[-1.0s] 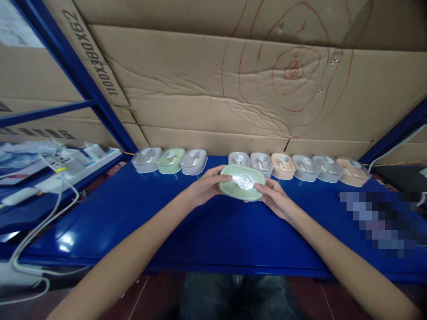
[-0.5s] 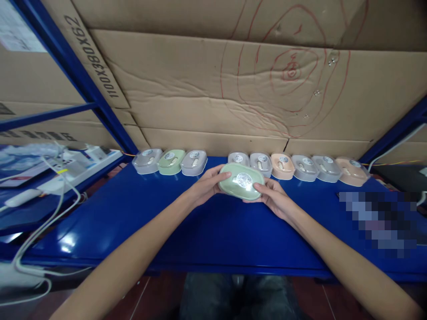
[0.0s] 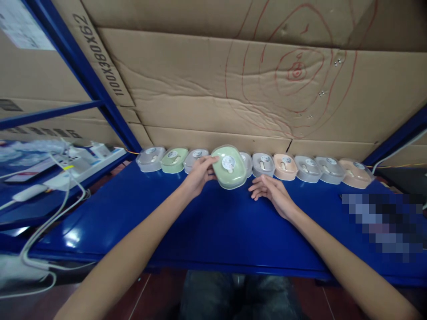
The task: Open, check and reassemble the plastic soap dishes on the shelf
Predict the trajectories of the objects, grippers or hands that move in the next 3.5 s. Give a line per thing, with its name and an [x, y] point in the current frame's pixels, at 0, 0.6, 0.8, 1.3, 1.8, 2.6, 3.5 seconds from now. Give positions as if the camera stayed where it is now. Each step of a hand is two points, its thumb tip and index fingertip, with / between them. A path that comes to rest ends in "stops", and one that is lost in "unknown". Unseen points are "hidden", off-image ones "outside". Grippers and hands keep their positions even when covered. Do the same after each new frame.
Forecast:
green soap dish with clear lid: [229, 167] [221, 179] [221, 178] [222, 174] [220, 164] stops
grey soap dish body: [195, 161] [195, 161] [195, 161] [195, 161] [195, 161] [198, 162] [218, 198]
clear lid of grey soap dish: [196, 156] [196, 156] [196, 156] [196, 156] [196, 156] [198, 156] [218, 193]
left hand: [222, 158]/[215, 161] [215, 166]/[208, 170] [215, 164]/[209, 164] [228, 184]/[225, 174] [221, 179]/[224, 163] [207, 164]/[205, 160] [208, 181]/[208, 186]
right hand: [259, 175]/[253, 185] [261, 173]/[254, 184] [261, 173]/[254, 184] [261, 173]/[254, 185] [261, 173]/[254, 185] [261, 174]/[253, 186] [240, 212]/[240, 189]

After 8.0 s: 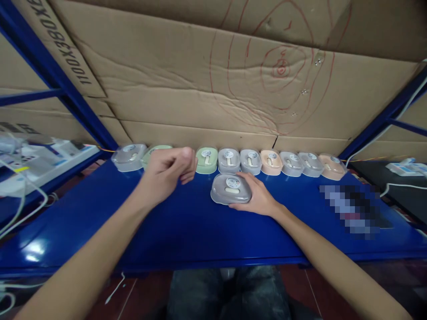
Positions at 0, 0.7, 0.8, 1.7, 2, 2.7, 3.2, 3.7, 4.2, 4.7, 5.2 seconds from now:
grey soap dish body: [231, 190] [233, 186] [232, 185] [199, 160] [210, 167] [237, 178] [239, 178] [246, 170] [252, 163] [238, 173] [233, 181]
clear lid of grey soap dish: [232, 186] [233, 181] [234, 180] [248, 181] [246, 185] [246, 187] [245, 190] [245, 190] [245, 190] hidden hidden
cream drip tray of grey soap dish: hidden hidden hidden [200, 160] [210, 167] [237, 179] [236, 189] [226, 171] [222, 171] [228, 183] [232, 183]
left hand: [191, 152]/[179, 178] [218, 165]/[234, 176] [218, 166]/[234, 176] [185, 152]/[196, 152] [195, 158]/[207, 157] [229, 182]/[232, 167] [232, 190]/[232, 171] [215, 166]/[217, 158] [210, 159]/[217, 160] [222, 178]/[226, 162] [220, 174]/[229, 166]
right hand: [229, 207]/[234, 173] [229, 206]/[239, 168] [229, 204]/[239, 169] [247, 193]/[247, 171] [245, 196]/[244, 174] [237, 193]/[241, 166] [243, 184]/[240, 169] unknown

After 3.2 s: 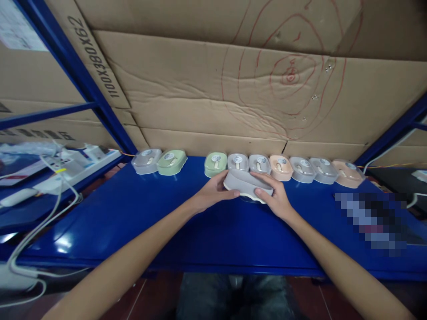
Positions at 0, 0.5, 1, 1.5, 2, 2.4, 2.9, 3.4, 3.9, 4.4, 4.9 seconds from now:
grey soap dish body: [248, 182] [255, 175] [261, 168] [247, 178] [243, 185] [239, 188] [227, 175] [224, 174] [223, 172] [240, 191] [241, 196]
clear lid of grey soap dish: [254, 198] [254, 198] [254, 198] hidden hidden hidden [254, 191] [252, 194] [252, 197] [244, 190] [241, 194]
cream drip tray of grey soap dish: [246, 194] [235, 176] [231, 175] [237, 188] [241, 187] [239, 188] [227, 175] [224, 174] [223, 173] hidden hidden
left hand: [242, 194]/[242, 175] [225, 171]/[227, 163] [220, 163]/[226, 165] [231, 182]/[235, 167] [230, 179]/[238, 171] [233, 186]/[236, 179] [220, 174]/[224, 169] [215, 166]/[218, 165] [212, 161]/[219, 161] [230, 170]/[241, 178] [239, 178]/[244, 181]

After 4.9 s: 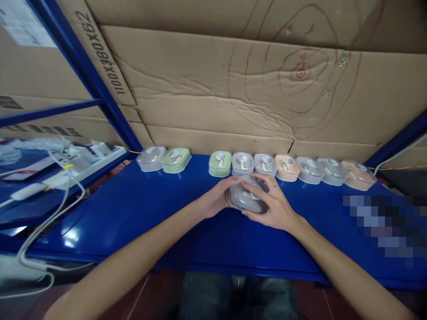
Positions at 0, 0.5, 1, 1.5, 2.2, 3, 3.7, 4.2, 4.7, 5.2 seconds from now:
grey soap dish body: [246, 196] [249, 195] [255, 186] [255, 183] [192, 160] [194, 172] [198, 162] stops
clear lid of grey soap dish: [248, 194] [250, 193] [255, 188] [255, 185] [193, 157] [194, 168] [198, 158] stops
green soap dish body: [176, 160] [176, 160] [176, 160] [176, 160] [176, 160] [176, 160] [176, 155] [175, 166] [171, 175] [193, 148]
clear lid of green soap dish: [176, 156] [176, 156] [176, 156] [176, 156] [176, 156] [176, 156] [177, 152] [176, 161] [173, 170] [195, 147]
left hand: [244, 178]/[249, 181] [250, 187]/[250, 181] [248, 197]/[250, 171] [247, 197]/[247, 172] [190, 148]/[182, 147] [197, 166]/[195, 166] [187, 159]/[189, 153] [184, 160]/[175, 156] [191, 171]/[178, 162] [207, 163]/[192, 138]
right hand: [243, 210]/[241, 183] [245, 209]/[244, 180] [257, 188]/[261, 174] [260, 182]/[263, 181] [262, 177]/[257, 181] [261, 178]/[254, 185] [261, 178]/[253, 186] [260, 178]/[253, 187] [260, 179]/[253, 188] [255, 182]/[251, 186]

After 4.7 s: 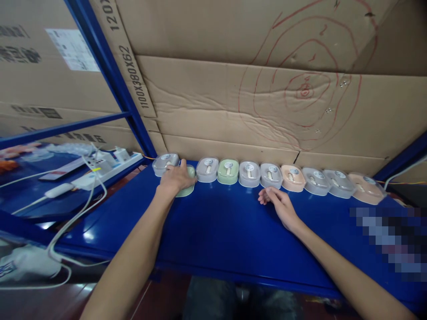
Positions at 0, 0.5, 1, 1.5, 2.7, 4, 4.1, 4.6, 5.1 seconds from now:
green soap dish body: [185, 180] [210, 159] [257, 190] [253, 191] [249, 186] [261, 190] [260, 190] [261, 192] [276, 180]
clear lid of green soap dish: [185, 176] [209, 157] [255, 191] [252, 194] [271, 194] [267, 194] stops
left hand: [200, 177]/[189, 168] [217, 171]/[204, 148] [250, 187]/[250, 171] [241, 174]/[253, 181] [241, 175]/[243, 173] [253, 198]/[249, 178] [254, 199]/[249, 178] [252, 197]/[248, 179] [242, 199]/[242, 178]
right hand: [266, 188]/[260, 196] [261, 190]/[257, 195] [263, 199]/[258, 195] [262, 192]/[258, 188] [262, 201]/[266, 173] [253, 211]/[256, 182] [255, 210]/[256, 182] [256, 206]/[256, 186] [274, 193]/[273, 178]

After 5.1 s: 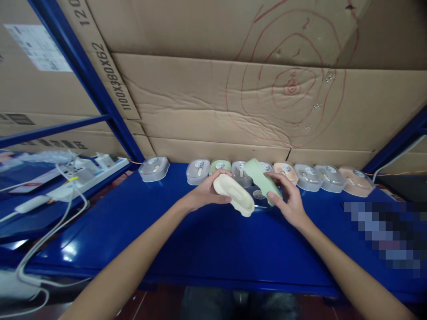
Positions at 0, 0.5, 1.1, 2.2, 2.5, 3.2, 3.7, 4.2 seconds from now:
green soap dish body: [262, 180] [266, 209] [266, 222] [262, 224] [266, 210] [250, 200] [248, 197] [247, 198]
cream drip tray of green soap dish: [234, 194] [225, 205] [225, 205] [225, 204] [221, 197] [248, 202] [246, 197] [247, 197]
left hand: [233, 201]/[232, 179] [219, 220]/[221, 201] [218, 223]/[221, 198] [214, 222]/[218, 199] [212, 214]/[217, 190] [243, 225]/[247, 184] [241, 200]/[243, 180] [243, 199]/[242, 189]
right hand: [266, 192]/[265, 177] [273, 215]/[263, 205] [279, 245]/[262, 213] [271, 253]/[256, 206] [269, 234]/[261, 198] [250, 221]/[250, 183] [251, 208]/[255, 175] [255, 197]/[257, 196]

